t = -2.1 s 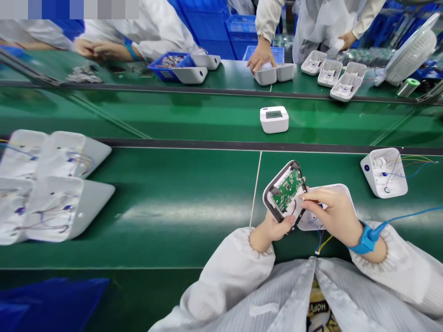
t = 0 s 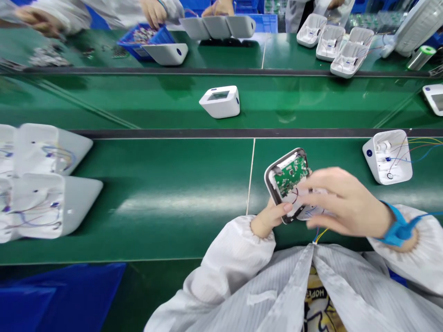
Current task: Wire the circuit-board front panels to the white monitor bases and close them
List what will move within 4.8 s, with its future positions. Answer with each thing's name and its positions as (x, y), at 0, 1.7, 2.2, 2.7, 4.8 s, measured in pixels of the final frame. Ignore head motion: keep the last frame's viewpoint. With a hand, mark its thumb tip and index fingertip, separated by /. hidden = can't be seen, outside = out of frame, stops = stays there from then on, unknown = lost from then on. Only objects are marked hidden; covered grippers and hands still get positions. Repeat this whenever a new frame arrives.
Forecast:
white front panel with screen and circuit board: (289, 184) (292, 188) (291, 187) (298, 188) (310, 177)
left hand: (292, 205)/(303, 186) (295, 209)/(300, 181) (295, 206)/(303, 184) (290, 211)/(308, 185) (309, 208)/(314, 177)
right hand: (301, 225)/(289, 207) (309, 183)/(311, 190) (307, 182)/(311, 180) (308, 186)/(313, 155) (319, 177)/(318, 185)

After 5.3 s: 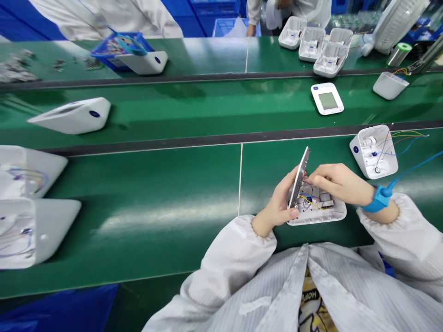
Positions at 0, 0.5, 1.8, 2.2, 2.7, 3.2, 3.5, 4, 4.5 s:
white front panel with screen and circuit board: (299, 178) (303, 182) (318, 187) (297, 195) (306, 188) (311, 185) (307, 184) (305, 182) (303, 189)
white monitor base with wires: (318, 201) (318, 201) (325, 200) (298, 202) (307, 194) (313, 192) (308, 191) (305, 188) (304, 196)
left hand: (297, 214)/(301, 170) (302, 222)/(305, 168) (324, 218)/(302, 175) (295, 163)/(282, 142) (296, 161)/(291, 153) (327, 196)/(307, 151) (316, 214)/(306, 171) (317, 216)/(309, 177) (315, 212)/(304, 167)
right hand: (303, 187)/(309, 189) (311, 194)/(306, 198) (327, 202)/(326, 183) (310, 196)/(306, 176) (311, 166)/(310, 166) (322, 167)/(335, 182) (296, 210)/(281, 179) (294, 209)/(281, 180) (282, 173)/(272, 152)

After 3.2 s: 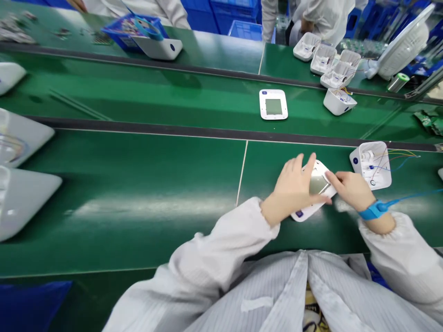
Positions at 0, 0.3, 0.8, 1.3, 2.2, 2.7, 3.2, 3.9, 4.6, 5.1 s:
white front panel with screen and circuit board: (314, 189) (311, 187) (308, 186) (306, 192) (331, 128) (335, 104) (327, 96) stops
white monitor base with wires: (315, 196) (312, 194) (309, 192) (308, 199) (330, 136) (334, 112) (325, 107) stops
white front panel with screen and circuit board: (273, 104) (273, 104) (273, 104) (273, 104) (273, 104) (210, 98) (199, 93) (268, 178) (276, 195) (276, 199)
white monitor base with wires: (339, 101) (339, 101) (339, 101) (339, 101) (339, 101) (339, 101) (266, 86) (318, 207) (326, 199) (326, 199)
left hand: (327, 202)/(312, 157) (314, 219)/(307, 176) (315, 221)/(311, 182) (313, 217)/(307, 172) (266, 164)/(263, 147) (229, 110)/(216, 101) (214, 102)/(195, 94) (275, 196)/(288, 169) (276, 221)/(291, 191) (270, 224)/(292, 195)
right hand: (324, 174)/(335, 190) (295, 213)/(285, 181) (294, 212)/(283, 181) (287, 174)/(279, 153) (346, 122)/(350, 115) (326, 102)/(330, 98) (277, 99)/(278, 114) (329, 184)/(323, 185) (321, 197)/(318, 200) (316, 197)/(312, 199)

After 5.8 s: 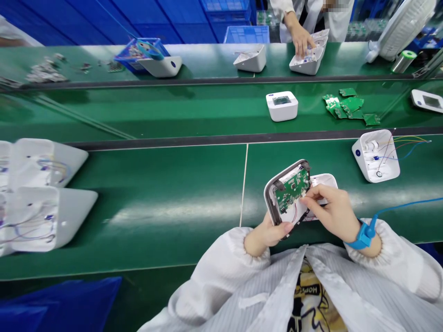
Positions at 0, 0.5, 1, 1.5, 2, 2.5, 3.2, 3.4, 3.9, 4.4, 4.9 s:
white front panel with screen and circuit board: (288, 195) (290, 193) (295, 192) (287, 175) (278, 179) (276, 181) stops
left hand: (291, 225)/(300, 203) (291, 220)/(301, 203) (292, 218)/(303, 202) (291, 196)/(298, 179) (286, 202)/(291, 182) (285, 205)/(295, 184) (283, 214)/(297, 186) (284, 214)/(295, 188) (284, 214)/(295, 187) (284, 213)/(296, 187) (290, 212)/(301, 187)
right hand: (303, 198)/(306, 204) (304, 194)/(305, 201) (304, 194)/(300, 165) (311, 215)/(316, 208) (309, 222)/(310, 218) (305, 215)/(302, 218) (286, 198)/(286, 201) (287, 197)/(287, 200) (284, 200)/(289, 204) (284, 198)/(288, 201) (283, 192)/(285, 170)

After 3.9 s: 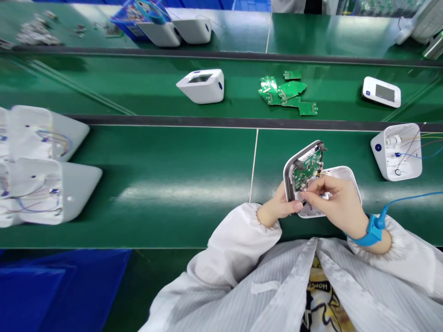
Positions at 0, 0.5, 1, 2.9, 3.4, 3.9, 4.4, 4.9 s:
white front panel with screen and circuit board: (304, 172) (304, 172) (311, 174) (304, 171) (305, 171) (306, 171) (314, 172) (318, 172)
left hand: (299, 208)/(310, 179) (299, 206)/(310, 180) (307, 206)/(316, 180) (300, 205)/(311, 170) unknown
right hand: (301, 193)/(306, 197) (301, 191)/(304, 194) (301, 184)/(305, 160) (315, 173)/(316, 176) (316, 173)/(319, 178) (317, 173)/(318, 175) (319, 189)/(326, 174) (327, 191)/(323, 195)

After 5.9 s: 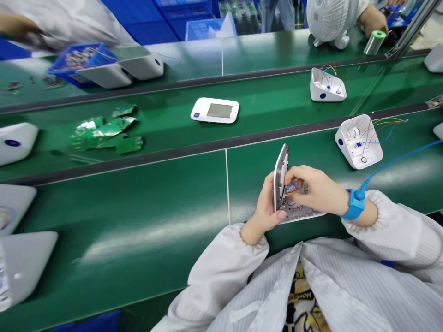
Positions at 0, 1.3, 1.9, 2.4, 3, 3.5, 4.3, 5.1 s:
white front panel with screen and circuit board: (281, 180) (284, 181) (311, 189) (304, 197) (300, 199) (297, 198) (287, 200) (287, 200)
white monitor base with wires: (302, 199) (302, 199) (312, 208) (300, 210) stops
white front panel with screen and circuit board: (215, 111) (215, 111) (215, 111) (215, 111) (215, 111) (215, 111) (59, 121) (102, 201)
white monitor base with wires: (327, 86) (327, 86) (327, 86) (327, 86) (327, 86) (242, 98) (323, 151) (326, 144)
left hand: (283, 216)/(281, 173) (287, 221)/(285, 173) (307, 219)/(304, 174) (296, 225)/(301, 181) (282, 223)/(302, 185) (273, 223)/(298, 183) (125, 115)/(98, 114) (159, 219)/(145, 200)
right hand: (292, 195)/(286, 188) (295, 194)/(295, 197) (299, 184)/(299, 185) unknown

